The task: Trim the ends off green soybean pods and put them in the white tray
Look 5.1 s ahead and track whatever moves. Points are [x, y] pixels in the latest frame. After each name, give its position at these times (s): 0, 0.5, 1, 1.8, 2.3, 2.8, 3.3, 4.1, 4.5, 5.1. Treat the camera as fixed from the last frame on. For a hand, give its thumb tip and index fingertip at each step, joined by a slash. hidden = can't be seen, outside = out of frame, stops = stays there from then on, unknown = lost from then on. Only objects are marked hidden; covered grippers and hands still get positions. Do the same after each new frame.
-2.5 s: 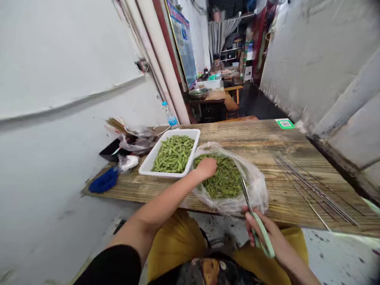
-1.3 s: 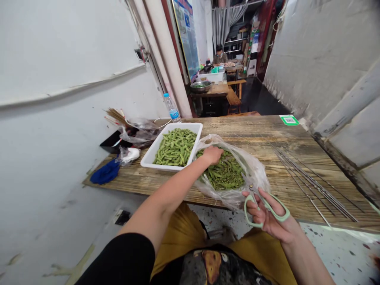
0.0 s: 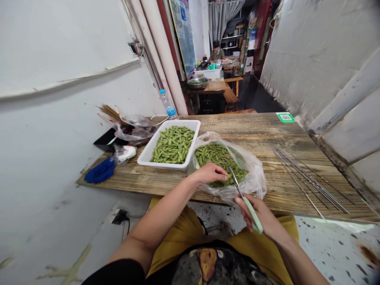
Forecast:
small bunch of green soybean pods: [228, 177] [225, 168] [231, 175] [215, 152] [221, 162] [228, 173] [222, 169] hidden hidden [226, 167]
left hand: [228, 179]/[229, 177] [229, 169]/[223, 167] [230, 172]/[221, 174] [216, 158]/[219, 151] [222, 161]/[221, 161] [231, 177]/[229, 176] [235, 173]/[228, 172] [221, 157]/[225, 155] [218, 156]/[221, 157] [225, 170]/[225, 168]
right hand: [234, 200]/[237, 206] [240, 195]/[235, 201] [238, 192]/[238, 208] [240, 196]/[233, 199] [240, 198]/[236, 203] [234, 197]/[235, 204] [238, 194]/[238, 208] [243, 198]/[237, 200] [242, 199]/[236, 201] [237, 194]/[239, 207]

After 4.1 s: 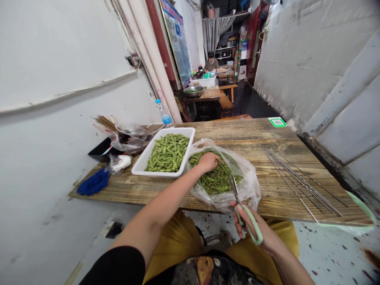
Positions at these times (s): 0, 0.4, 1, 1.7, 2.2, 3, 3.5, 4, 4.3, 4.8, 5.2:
mint green scissors: [240, 206] [240, 207] [237, 205] [238, 205] [235, 206] [239, 208] [235, 209] [233, 210] [235, 207] stops
small bunch of green soybean pods: hidden hidden hidden hidden hidden hidden hidden [218, 189] [213, 179] [222, 186] [219, 185]
left hand: [216, 163]/[220, 162] [213, 163]/[217, 163] [219, 177]/[220, 175] [222, 176]/[219, 175] [224, 178]/[217, 179] [170, 144]/[170, 140] [214, 184]/[214, 184] [220, 188]/[220, 188] [219, 180]/[216, 178] [224, 182]/[215, 185] [219, 181]/[210, 183]
right hand: [236, 205]/[231, 208] [235, 206]/[231, 209] [231, 201]/[233, 215] [231, 204]/[228, 204] [227, 205]/[224, 206] [231, 207]/[229, 208] [229, 209]/[227, 211] [224, 211]/[226, 215] [228, 209]/[226, 209] [229, 207]/[225, 210] [229, 205]/[228, 212]

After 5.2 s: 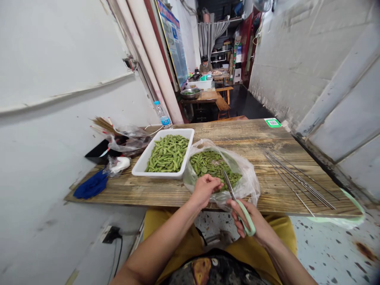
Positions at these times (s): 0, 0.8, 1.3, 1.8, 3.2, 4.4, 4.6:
small bunch of green soybean pods: [220, 183] [220, 178] [221, 175] [222, 178] [213, 163] [224, 177] [224, 180]
left hand: [220, 179]/[212, 181] [213, 170]/[213, 170] [223, 178]/[222, 179] [226, 178]/[222, 175] [211, 165]/[213, 165] [227, 177]/[223, 178] [228, 179]/[224, 181]

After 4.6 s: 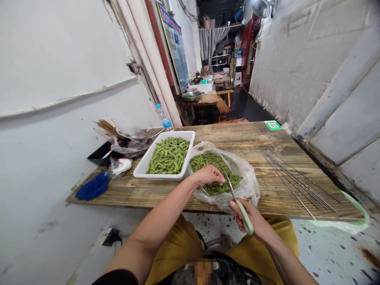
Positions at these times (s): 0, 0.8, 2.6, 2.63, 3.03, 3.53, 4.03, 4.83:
small bunch of green soybean pods: [224, 181] [225, 174] hidden hidden hidden [218, 170] [215, 180] [223, 180]
left hand: [228, 181]/[224, 183] [228, 172]/[224, 173] [215, 175]/[217, 176] [215, 174]/[217, 176] [217, 174]/[219, 173] [218, 169]/[219, 168] [221, 178]/[219, 180] [226, 175]/[223, 174]
right hand: [229, 203]/[232, 209] [234, 195]/[232, 206] [234, 200]/[230, 204] [234, 200]/[230, 205] [232, 201]/[229, 205] [228, 198]/[227, 204] [222, 201]/[225, 202] [222, 199]/[224, 205]

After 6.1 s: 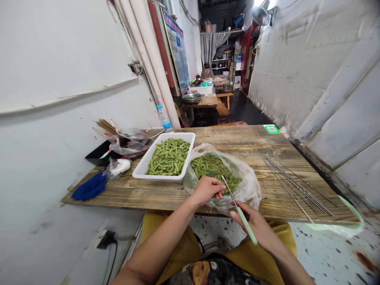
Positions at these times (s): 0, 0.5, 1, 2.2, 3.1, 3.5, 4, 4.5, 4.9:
small bunch of green soybean pods: hidden hidden hidden [216, 178] [208, 169] [211, 172] [214, 175] [218, 185] [219, 188]
left hand: [229, 187]/[225, 191] [208, 174]/[208, 178] unknown
right hand: [231, 214]/[227, 204] [232, 210]/[229, 208] [241, 200]/[230, 209] [228, 208]/[226, 207] [237, 198]/[228, 207] [238, 203]/[228, 210] [239, 205]/[230, 211] [231, 204]/[232, 214] [228, 208]/[227, 212]

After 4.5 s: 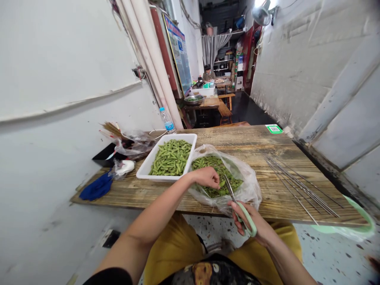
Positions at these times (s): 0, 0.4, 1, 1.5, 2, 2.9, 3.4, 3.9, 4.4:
small bunch of green soybean pods: [219, 185] [220, 188] [222, 183] [227, 182] [211, 173] [224, 179] [225, 181] [170, 145] hidden
left hand: [219, 188]/[216, 188] [219, 193]/[216, 193] [226, 189]/[220, 190] [227, 180]/[221, 182] [213, 169]/[210, 170] [225, 178]/[218, 181] [227, 180]/[220, 185] [178, 145]/[178, 142] [214, 182]/[222, 177]
right hand: [231, 203]/[233, 214] [229, 208]/[228, 212] [234, 203]/[231, 209] [233, 202]/[233, 213] [237, 202]/[233, 207] [230, 197]/[231, 208] [229, 197]/[230, 208] [234, 203]/[231, 205] [235, 200]/[229, 211]

